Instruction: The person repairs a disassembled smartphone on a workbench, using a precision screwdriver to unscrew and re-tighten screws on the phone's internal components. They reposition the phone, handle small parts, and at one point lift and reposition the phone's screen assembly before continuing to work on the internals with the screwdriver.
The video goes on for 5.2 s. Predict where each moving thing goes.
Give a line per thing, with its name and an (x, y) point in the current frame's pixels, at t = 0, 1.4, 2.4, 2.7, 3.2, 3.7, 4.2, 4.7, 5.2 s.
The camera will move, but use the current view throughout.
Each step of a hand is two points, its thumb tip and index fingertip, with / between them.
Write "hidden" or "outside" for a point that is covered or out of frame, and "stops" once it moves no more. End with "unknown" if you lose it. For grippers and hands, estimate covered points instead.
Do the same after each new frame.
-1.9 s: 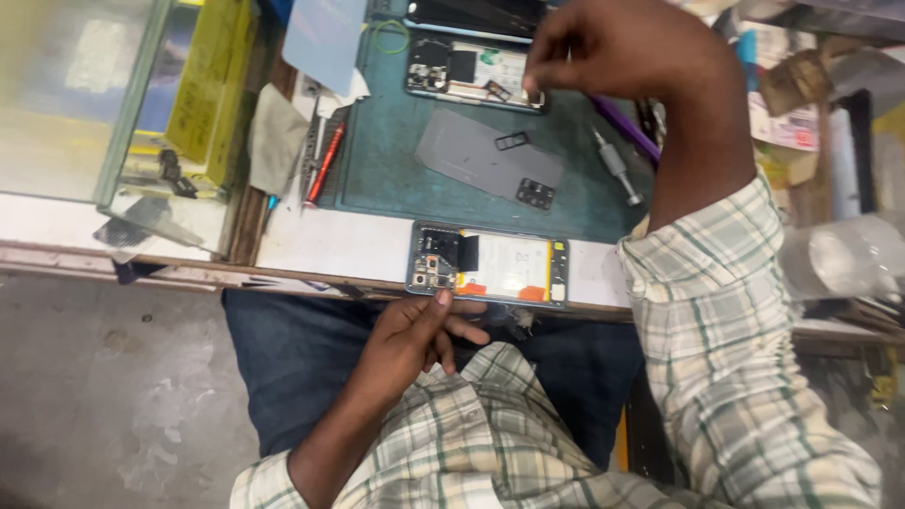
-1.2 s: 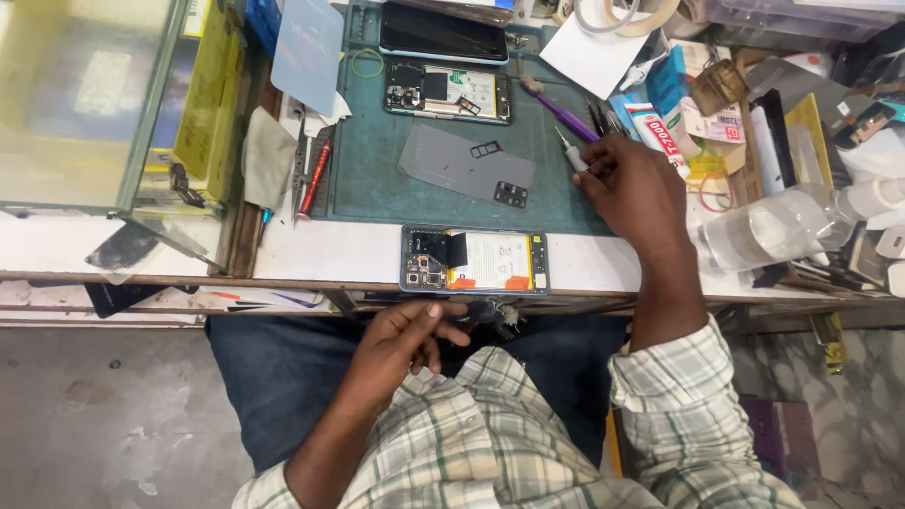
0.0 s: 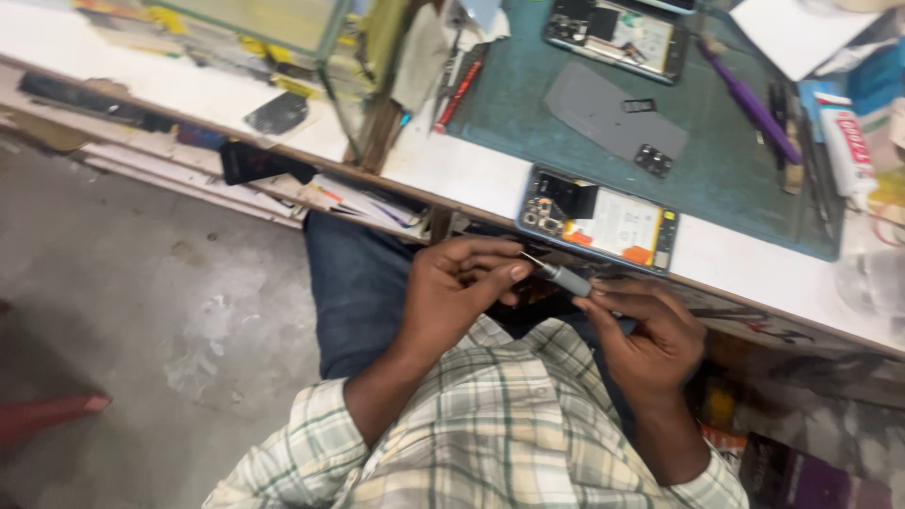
silver precision screwdriver: (571, 281) (589, 307) (622, 285) (669, 159) (600, 140) (587, 139) (582, 134) (572, 140) (568, 140)
left hand: (516, 268)/(519, 247) (519, 302)/(520, 303) (539, 306)/(543, 275) (540, 261)/(532, 205) (554, 245)/(532, 208) (552, 245)/(533, 207) (549, 245)/(531, 207) stops
right hand: (581, 301)/(600, 293) (604, 316)/(614, 291) (611, 287)/(674, 240) (632, 167)/(702, 122) (574, 151)/(608, 97) (552, 155)/(576, 88) (555, 150)/(568, 82) (551, 155)/(569, 82) (547, 156)/(566, 89)

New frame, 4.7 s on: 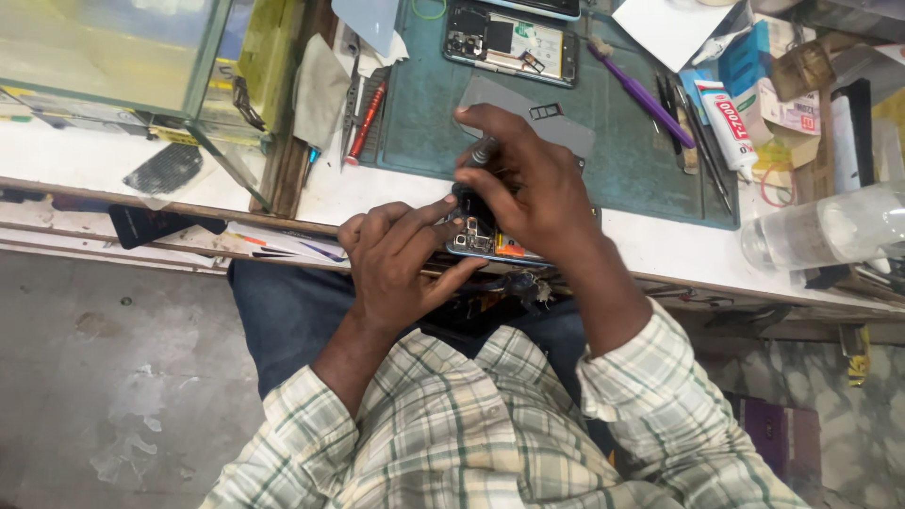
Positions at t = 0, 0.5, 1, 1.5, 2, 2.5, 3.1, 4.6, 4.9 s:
silver precision screwdriver: (479, 156) (475, 156) (476, 159) (587, 95) (577, 97) (594, 95) (598, 98) (533, 149) (537, 149)
left hand: (478, 260)/(453, 225) (477, 263)/(453, 229) (477, 260)/(454, 224) (474, 257)/(451, 223) (469, 260)/(450, 226) (469, 261)/(453, 225) (470, 259)/(453, 224) (459, 195)/(463, 180) (454, 194)/(460, 182)
right hand: (463, 172)/(467, 101) (460, 174)/(464, 107) (466, 173)/(469, 110) (555, 106)/(614, 44) (556, 111)/(599, 49) (570, 103)/(610, 53) (575, 103)/(623, 55) (521, 159)/(568, 95) (526, 159)/(573, 95)

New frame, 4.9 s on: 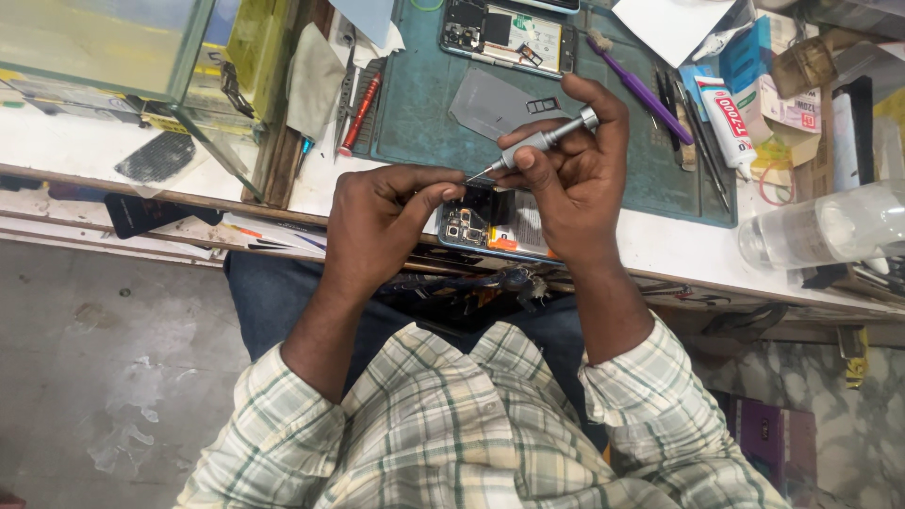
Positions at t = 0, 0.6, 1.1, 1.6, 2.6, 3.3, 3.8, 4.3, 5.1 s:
silver precision screwdriver: (534, 143) (536, 168) (514, 157) (507, 157) (506, 164) (548, 155) (542, 160) (531, 162) (510, 167)
left hand: (451, 187)/(457, 175) (451, 194)/(460, 192) (429, 167)/(436, 201) (431, 165)/(436, 202) (433, 163)/(434, 205) (431, 162)/(427, 193) (452, 191)/(440, 195) (444, 170)/(445, 196) (444, 170)/(439, 202)
right hand: (524, 152)/(572, 89) (524, 180)/(575, 121) (498, 171)/(549, 112) (489, 171)/(540, 110) (495, 177)/(542, 127) (529, 164)/(586, 113) (521, 168)/(562, 110) (512, 174)/(564, 117) (497, 177)/(543, 122)

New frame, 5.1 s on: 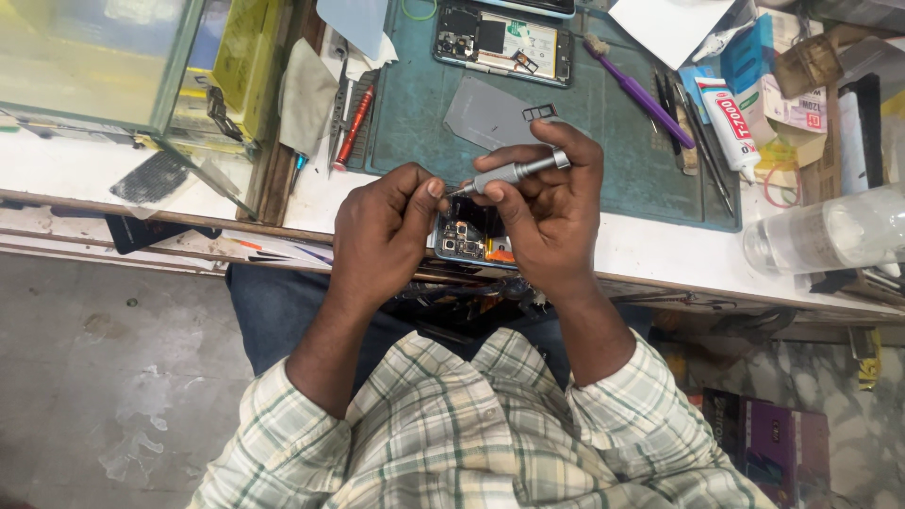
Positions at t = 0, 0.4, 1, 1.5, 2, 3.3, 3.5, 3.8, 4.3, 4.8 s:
silver precision screwdriver: (506, 174) (508, 172) (512, 172) (509, 171) (506, 175) (486, 190) (481, 195) (489, 193) stops
left hand: (440, 178)/(436, 210) (435, 175)/(439, 206) (440, 177)/(437, 204) (443, 183)/(441, 201) (435, 177)/(436, 206) (412, 164)/(422, 188) (411, 165)/(423, 185) (406, 161)/(422, 187) (406, 161)/(422, 191) (414, 166)/(422, 192)
right hand: (493, 184)/(538, 128) (494, 184)/(540, 126) (500, 182)/(547, 128) (496, 182)/(544, 126) (493, 184)/(541, 131) (466, 202)/(508, 166) (462, 207)/(501, 174) (468, 206)/(510, 171) stops

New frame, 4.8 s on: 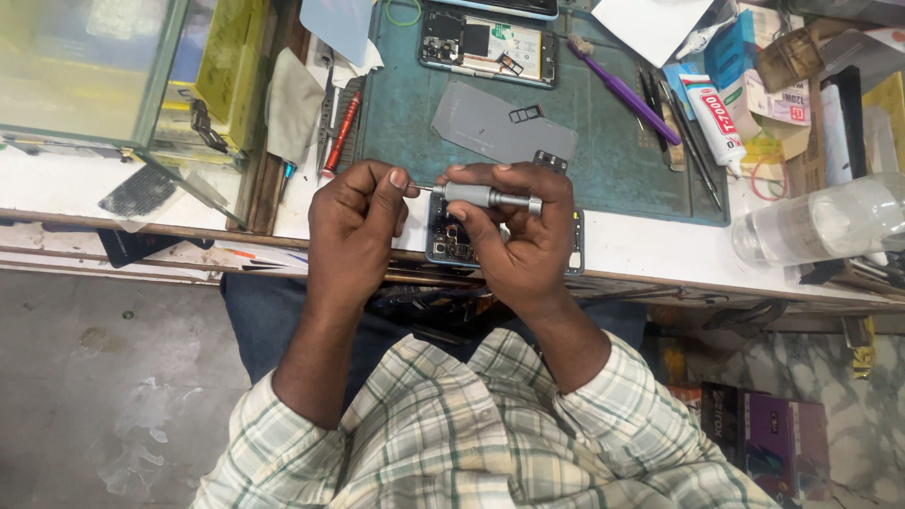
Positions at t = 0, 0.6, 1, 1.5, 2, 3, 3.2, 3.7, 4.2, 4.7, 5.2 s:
silver precision screwdriver: (478, 195) (478, 188) (489, 186) (534, 162) (515, 168) (484, 171) (484, 163) (484, 169) (489, 171) (489, 165) (486, 164)
left hand: (402, 172)/(411, 197) (400, 174)/(410, 195) (394, 166)/(411, 193) (423, 215)/(417, 224) (439, 229)/(428, 236) stops
right hand: (458, 207)/(501, 171) (461, 203)/(503, 154) (473, 198)/(520, 155) (507, 171)/(566, 121) (491, 177)/(523, 120) (468, 184)/(466, 119) (477, 184)/(471, 123) (465, 186)/(465, 126) (474, 187)/(471, 126) (471, 184)/(478, 122) (464, 184)/(475, 119)

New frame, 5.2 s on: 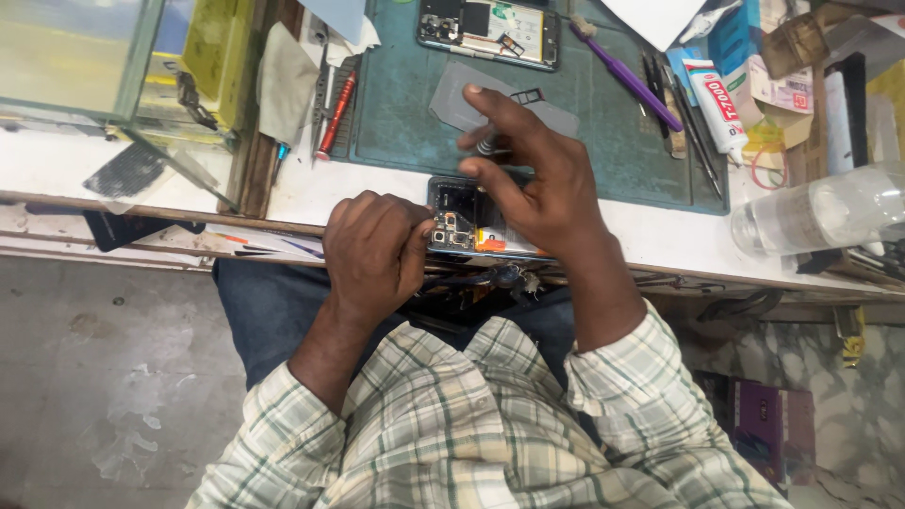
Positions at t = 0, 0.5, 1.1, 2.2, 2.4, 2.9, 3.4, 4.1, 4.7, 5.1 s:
silver precision screwdriver: (485, 147) (481, 151) (485, 151) (538, 134) (530, 172) (484, 181) (482, 185) (478, 185) (488, 187) (485, 190)
left hand: (433, 218)/(422, 224) (435, 217)/(422, 224) (446, 232)/(444, 226) (430, 207)/(426, 211) (414, 192)/(415, 217) (413, 188)/(417, 215) (407, 185)/(413, 214) (414, 188)/(416, 214) (408, 186)/(413, 222) (409, 186)/(414, 225)
right hand: (462, 167)/(474, 99) (453, 167)/(462, 105) (454, 165)/(473, 100) (514, 139)/(570, 65) (524, 179)/(589, 110) (476, 195)/(520, 136) (475, 198)/(525, 130) (471, 197)/(520, 127) (479, 199)/(538, 125) (477, 202)/(525, 132)

